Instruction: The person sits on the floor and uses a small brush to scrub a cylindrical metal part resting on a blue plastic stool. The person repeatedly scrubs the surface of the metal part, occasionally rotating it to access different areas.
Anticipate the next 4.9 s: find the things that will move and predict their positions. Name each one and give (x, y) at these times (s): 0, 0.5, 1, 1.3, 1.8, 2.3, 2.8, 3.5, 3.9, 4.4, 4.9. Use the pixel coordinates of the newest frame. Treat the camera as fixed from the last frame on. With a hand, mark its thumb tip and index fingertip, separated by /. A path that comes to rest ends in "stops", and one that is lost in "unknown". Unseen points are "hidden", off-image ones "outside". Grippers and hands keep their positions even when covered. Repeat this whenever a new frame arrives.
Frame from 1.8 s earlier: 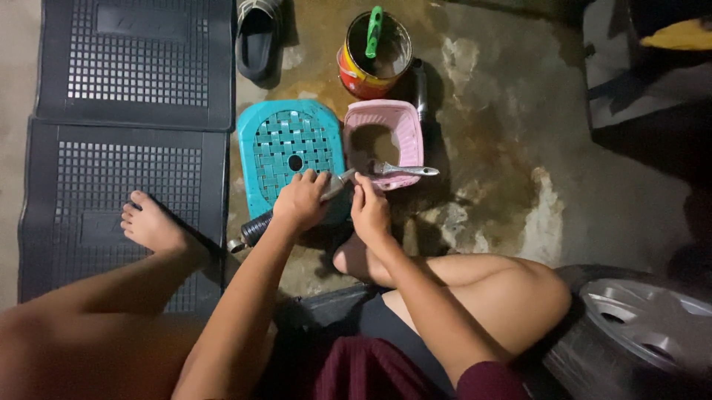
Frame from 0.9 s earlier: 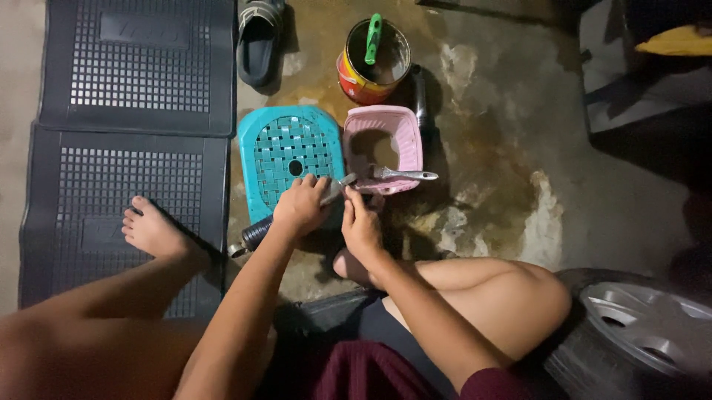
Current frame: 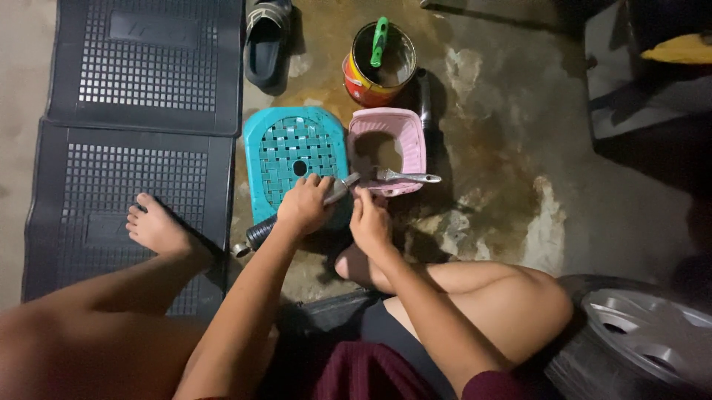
right hand: (358, 202)/(355, 191) (356, 192)/(357, 192) (358, 183)/(360, 182) (354, 182)/(355, 184) stops

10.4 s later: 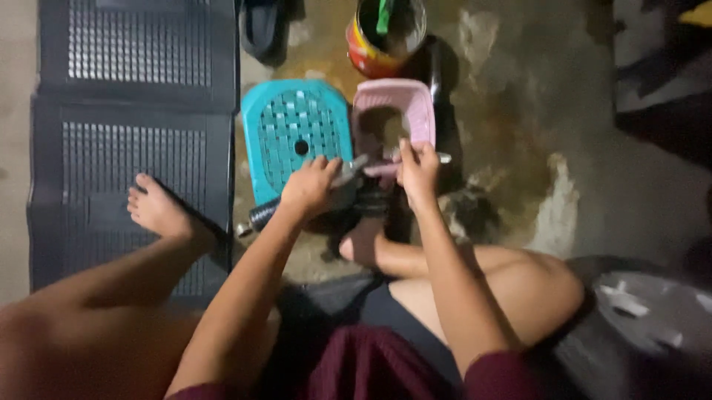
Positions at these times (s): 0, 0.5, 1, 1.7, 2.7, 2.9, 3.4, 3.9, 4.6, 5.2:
metal shock absorber with black ribbed sleeve: (301, 194) (320, 176) (325, 168) (251, 161) (262, 155) (266, 151) (268, 152) stops
small brownish scrubbing piece: (402, 141) (390, 151) (403, 150) hidden (327, 190) (321, 197) (327, 206) (319, 205) (322, 206) (325, 208)
left hand: (336, 188)/(339, 164) (351, 189)/(358, 151) (354, 187)/(368, 148) (284, 179)/(301, 159) (310, 174)/(276, 125) (306, 158)/(242, 121) (296, 155)/(255, 128) (294, 157)/(262, 130) (300, 159)/(264, 129) (300, 159)/(265, 128)
right hand: (404, 142)/(403, 147) (398, 162)/(393, 156) (410, 158)/(404, 155) (373, 142)/(370, 142) (329, 197)/(327, 190) (325, 202)/(324, 196) (329, 211)/(329, 205) (323, 207)/(322, 205) (324, 209)/(325, 206) (326, 210)/(327, 208)

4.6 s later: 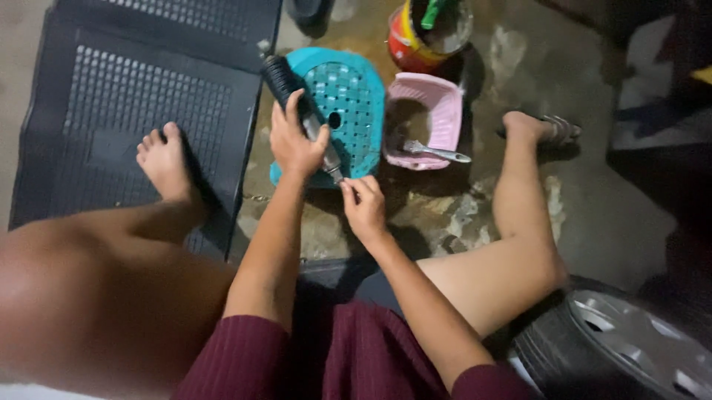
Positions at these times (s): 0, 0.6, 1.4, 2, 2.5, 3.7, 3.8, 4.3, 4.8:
right hand: (343, 184)/(344, 181) (345, 186)/(345, 184) (339, 175)/(338, 172) (345, 178)/(343, 176) (342, 178)/(341, 173) (344, 176)/(344, 171) (341, 171)/(343, 167) (347, 180)/(350, 181) (341, 168)/(343, 170)

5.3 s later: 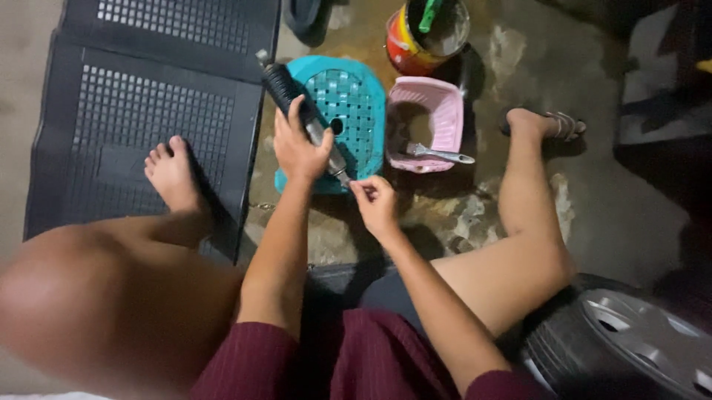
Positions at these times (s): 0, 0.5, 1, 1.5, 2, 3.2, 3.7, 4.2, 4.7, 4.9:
metal shock absorber with black ribbed sleeve: (305, 120) (304, 121) (304, 121) (305, 122) (306, 120) (331, 116) (361, 92) (373, 88) stops
small brownish scrubbing piece: (352, 182) (352, 181) (347, 174) (350, 180) (354, 184) (360, 171) (384, 155) (395, 149) (392, 153) (390, 155)
left hand: (331, 131)/(299, 96) (332, 132)/(300, 97) (332, 132)/(300, 96) (330, 132)/(299, 97) (330, 131)/(299, 96) (349, 127)/(330, 86) (382, 107)/(360, 66) (396, 119)/(381, 77) (393, 122)/(378, 79) (390, 123)/(379, 80)
right hand: (352, 182)/(356, 184) (353, 182)/(358, 185) (348, 175)/(352, 178) (350, 180)/(356, 183) (354, 185)/(361, 189) (360, 172)/(365, 174) (384, 157)/(389, 156) (395, 152)/(395, 150) (391, 156)/(393, 153) (389, 159)/(392, 155)

